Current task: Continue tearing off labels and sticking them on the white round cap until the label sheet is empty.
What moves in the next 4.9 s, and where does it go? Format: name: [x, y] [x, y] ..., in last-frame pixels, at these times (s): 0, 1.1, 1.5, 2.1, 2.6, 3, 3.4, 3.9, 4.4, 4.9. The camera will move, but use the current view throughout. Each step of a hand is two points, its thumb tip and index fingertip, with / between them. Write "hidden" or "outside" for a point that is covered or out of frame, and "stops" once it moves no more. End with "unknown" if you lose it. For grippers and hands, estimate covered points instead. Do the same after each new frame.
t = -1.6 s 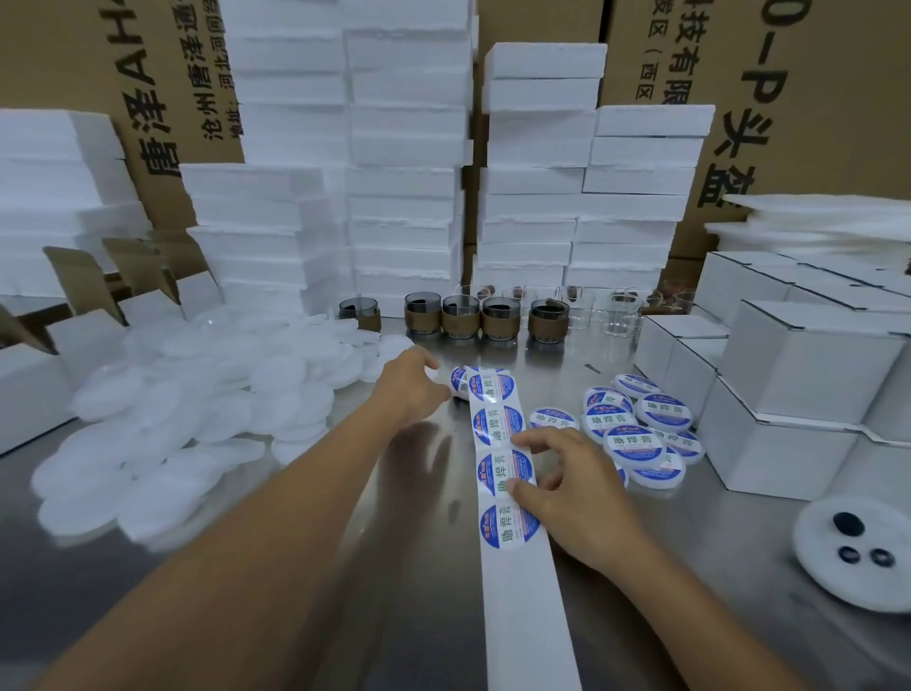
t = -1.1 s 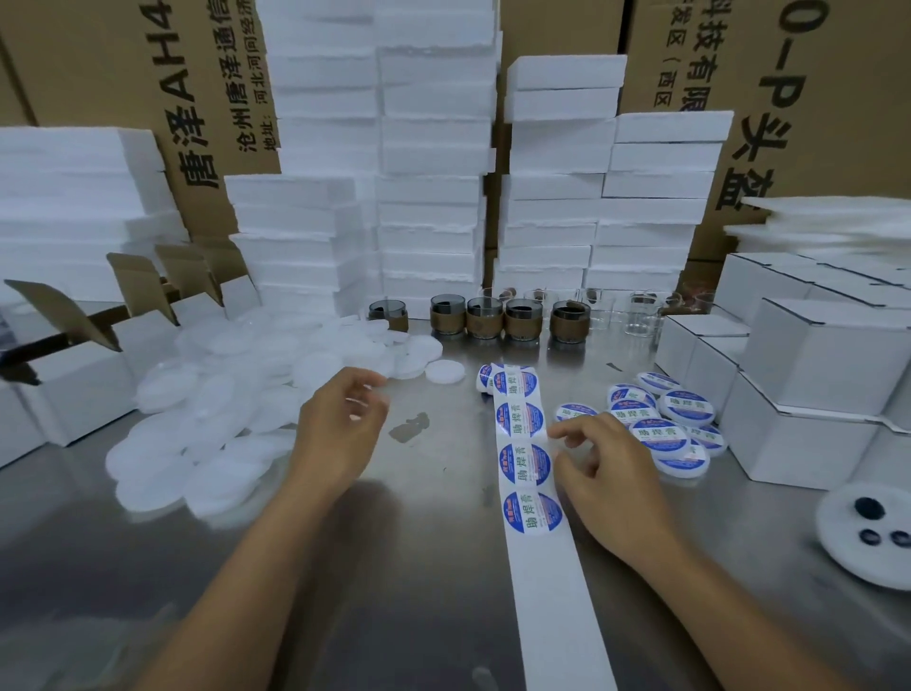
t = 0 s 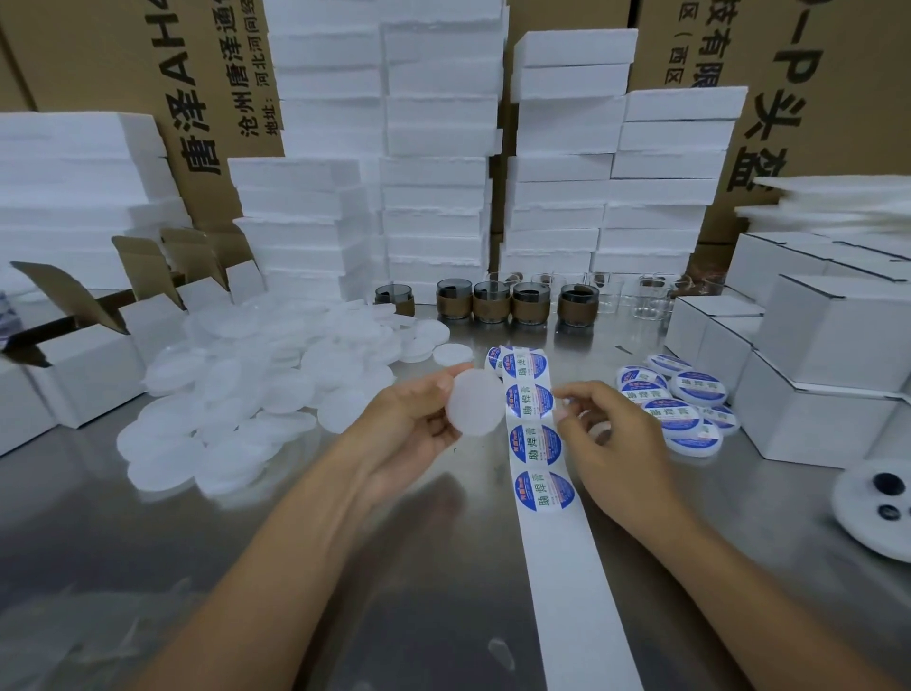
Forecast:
white label backing strip: [552, 524] [551, 527] [584, 488] [556, 482] [561, 486] [547, 491] [550, 486] [547, 506] stops
white round cap: [475, 400] [495, 410] [481, 407] [497, 428] [499, 426] [487, 422] [483, 415] [502, 394] [527, 405] [533, 405]
round blue and white label: [544, 490] [544, 493] [576, 446] [546, 424] [554, 421] [542, 431] [558, 420] [554, 384] [533, 405] [536, 406]
round blue and white label: [535, 443] [538, 444] [569, 386] [539, 371] [537, 376] [536, 379] [540, 377] [545, 439] stops
left hand: [452, 380]/[473, 370] [508, 391]/[519, 378] [497, 385]/[502, 362] [525, 384]/[539, 402] [524, 378]/[536, 396] [517, 376]/[520, 388] [518, 380]/[513, 388] [469, 336]/[522, 358] [486, 340]/[550, 368] [547, 385]/[559, 369]
right hand: [558, 406]/[547, 391] [524, 455]/[547, 434] [565, 395]/[573, 399] [537, 408]/[559, 364] [548, 417]/[552, 389] [547, 421]/[538, 411] [566, 397]/[567, 406] [565, 382]/[569, 383] [536, 389]/[545, 392] [541, 385]/[550, 391]

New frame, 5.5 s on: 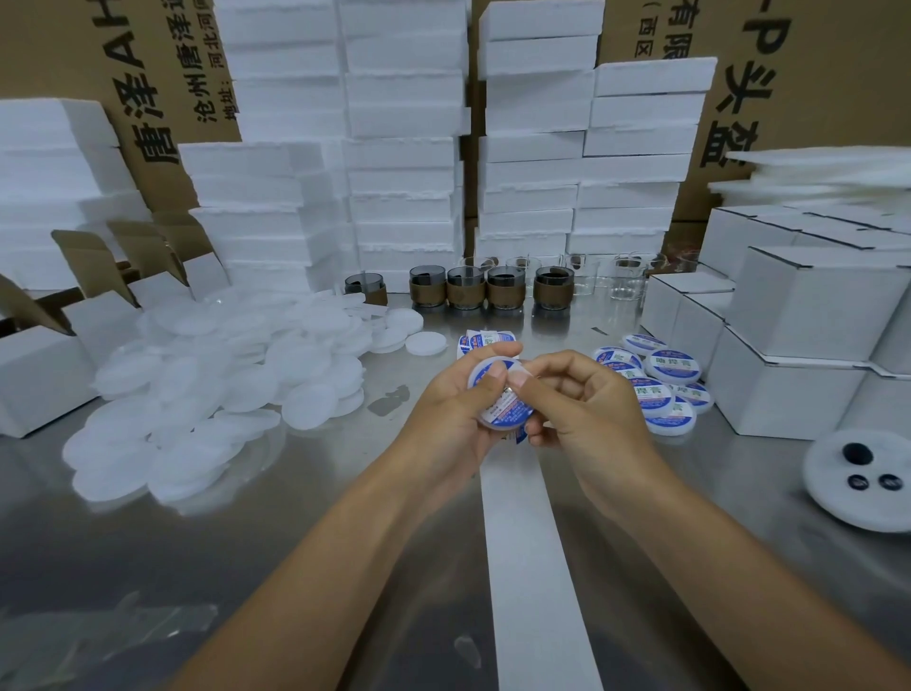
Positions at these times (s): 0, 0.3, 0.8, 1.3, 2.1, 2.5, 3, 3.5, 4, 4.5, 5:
white round cap: [501, 392] [500, 394] [502, 391] [505, 393] [522, 376] [524, 375] [516, 370] [503, 379] [637, 376] [639, 383] [639, 383]
round blue and white label: [501, 392] [500, 394] [502, 391] [505, 393] [522, 376] [524, 375] [516, 370] [503, 379] [637, 374] [639, 382] [639, 382]
left hand: [506, 367]/[527, 350] [505, 368]/[527, 350] [517, 380]/[525, 351] [522, 385]/[530, 352] [510, 377]/[526, 375] [530, 393]/[526, 366] [497, 367]/[517, 362] [489, 355]/[498, 358] [424, 363]/[425, 354] [342, 403]/[335, 381] [334, 406]/[344, 386]
right hand: [508, 371]/[513, 375] [509, 373]/[515, 375] [523, 364]/[516, 362] [527, 363]/[553, 374] [532, 357]/[525, 380] [538, 351]/[531, 370] [534, 360]/[532, 360] [511, 380]/[522, 359] [649, 366]/[660, 358] [663, 373]/[659, 351] [616, 372]/[603, 359]

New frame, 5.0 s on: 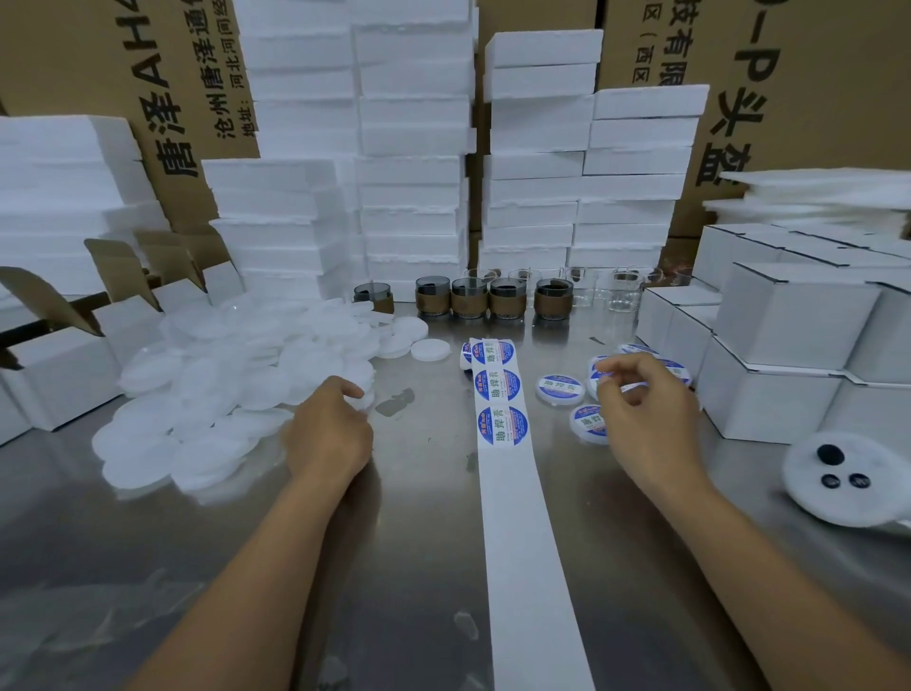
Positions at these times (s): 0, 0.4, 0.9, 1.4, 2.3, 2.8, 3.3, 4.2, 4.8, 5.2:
white label backing strip: [512, 499] [512, 499] [512, 499] [509, 497] [496, 491] [500, 491] [498, 490] [491, 482] [486, 495] [486, 495]
white round cap: [322, 407] [488, 398] [479, 408] [442, 396] [452, 413] [458, 414] [458, 411] [439, 393] [482, 400] [490, 404]
round blue and white label: [501, 425] [501, 425] [500, 425] [500, 425] [501, 417] [504, 418] [503, 420] [532, 376] [489, 405] [490, 406]
left hand: [344, 406]/[354, 388] [465, 387]/[491, 369] [491, 389]/[503, 383] [451, 378]/[466, 370] [485, 397]/[478, 382] [482, 403]/[491, 390] [492, 386]/[491, 379] [461, 364]/[469, 363] [431, 339]/[513, 376] [444, 340]/[514, 372]
right hand: [608, 377]/[595, 364] [515, 391]/[520, 362] [494, 401]/[501, 393] [505, 419]/[517, 375] [503, 402]/[506, 368] [500, 403]/[503, 380] [502, 406]/[511, 402] [551, 340]/[539, 375] [490, 395]/[501, 392] [488, 396]/[504, 389]

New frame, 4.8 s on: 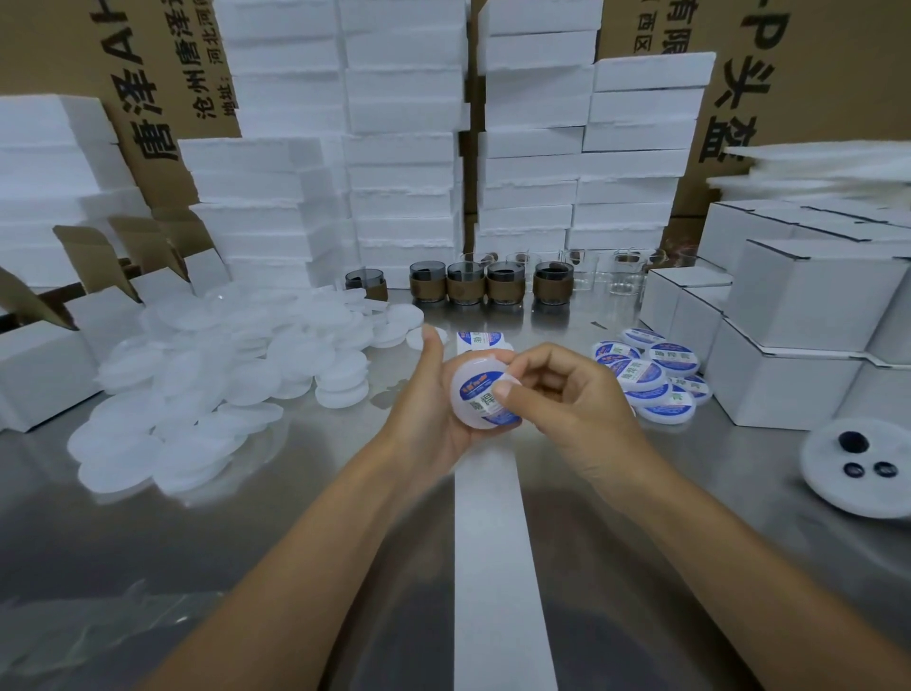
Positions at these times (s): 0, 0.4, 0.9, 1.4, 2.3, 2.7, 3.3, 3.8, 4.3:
white round cap: [484, 392] [493, 397] [495, 398] [499, 403] [497, 398] [503, 401] [506, 389] [513, 370] [509, 366]
round blue and white label: [491, 396] [491, 397] [495, 398] [499, 403] [497, 398] [503, 401] [506, 389] [513, 370] [509, 366]
left hand: [427, 327]/[515, 365] [441, 328]/[516, 360] [449, 331]/[509, 356] [453, 333]/[516, 356] [513, 384]/[524, 370] [519, 385]/[536, 374] [501, 357]/[525, 373] [515, 374]/[517, 367] [523, 386]/[514, 352]
right hand: [491, 386]/[504, 383] [489, 387]/[507, 379] [492, 382]/[501, 373] [497, 385]/[505, 379] [516, 378]/[510, 375] [521, 367]/[541, 368] [509, 367]/[505, 393] [526, 355]/[520, 366] [517, 366]/[527, 347]

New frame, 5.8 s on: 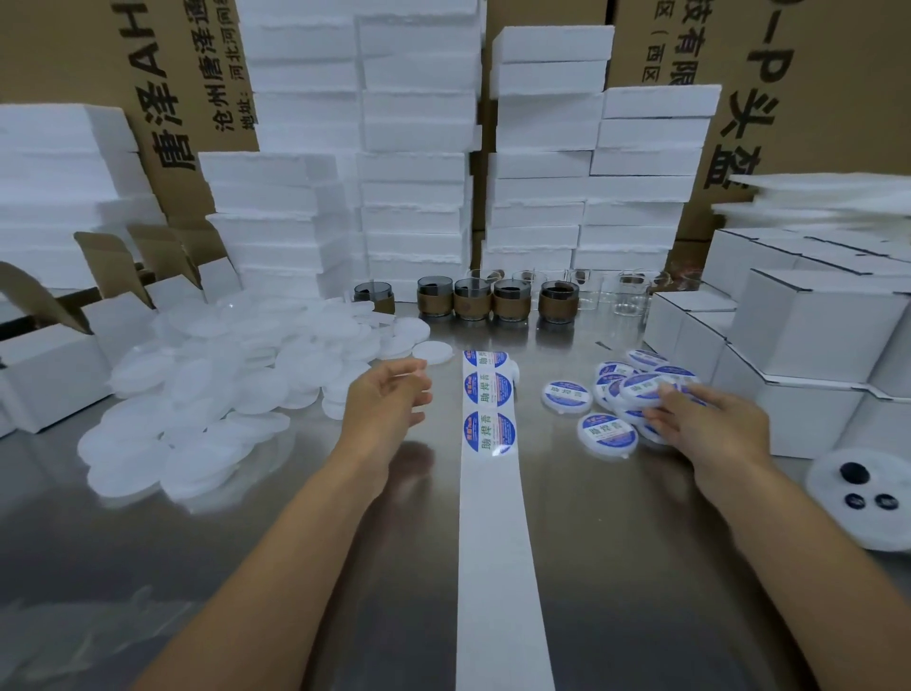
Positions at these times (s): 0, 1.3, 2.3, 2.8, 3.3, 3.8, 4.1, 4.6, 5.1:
white label backing strip: [492, 506] [492, 506] [492, 506] [492, 506] [492, 506] [487, 504] [512, 480] [501, 476] [512, 476]
white round cap: hidden hidden [465, 367] [519, 403] [488, 397] [446, 390] [437, 397] [462, 417] [472, 411]
round blue and white label: [488, 432] [488, 432] [488, 432] [488, 432] [488, 432] [481, 435] [504, 406] [506, 404] [521, 407]
left hand: [419, 372]/[425, 360] [370, 367]/[357, 351] [492, 377]/[475, 328] [558, 421]/[526, 344] [499, 369]/[507, 365] [457, 367]/[461, 356] [450, 366]/[463, 352] [505, 382]/[511, 390] [512, 378]/[526, 391]
right hand: [659, 384]/[671, 384] [581, 379]/[576, 386] [569, 391]/[564, 398] [543, 397]/[532, 404] [533, 393]/[520, 398] [486, 443]/[483, 385] [517, 418]/[523, 375] [508, 414]/[518, 365] [519, 411]/[525, 381]

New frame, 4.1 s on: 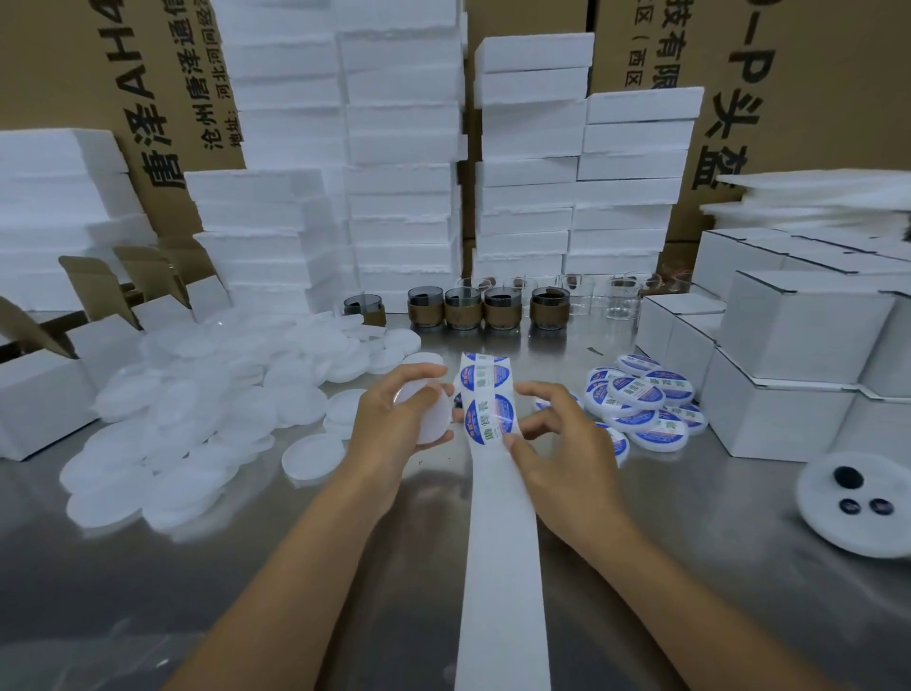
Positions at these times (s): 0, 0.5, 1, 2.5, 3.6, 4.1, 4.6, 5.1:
white label backing strip: [501, 494] [489, 491] [500, 491] [473, 518] stops
white round cap: [423, 412] [449, 431] [458, 426] [475, 413] [499, 419] [501, 423] [491, 411] [505, 422]
round blue and white label: [490, 419] [492, 417] [507, 420] [495, 393] [498, 419] [501, 423] [490, 411] [505, 422]
left hand: [436, 379]/[448, 366] [491, 394]/[497, 402] [497, 390]/[511, 404] [435, 342]/[506, 373] [487, 432]/[521, 382] [501, 433]/[527, 387] [491, 400]/[509, 371] [508, 399]/[530, 379]
right hand: [505, 431]/[508, 386] [495, 427]/[503, 377] [506, 423]/[511, 392] [522, 386]/[507, 387] [506, 407]/[517, 408] [510, 411]/[521, 415] [517, 392]/[510, 388] [520, 396]/[532, 410]

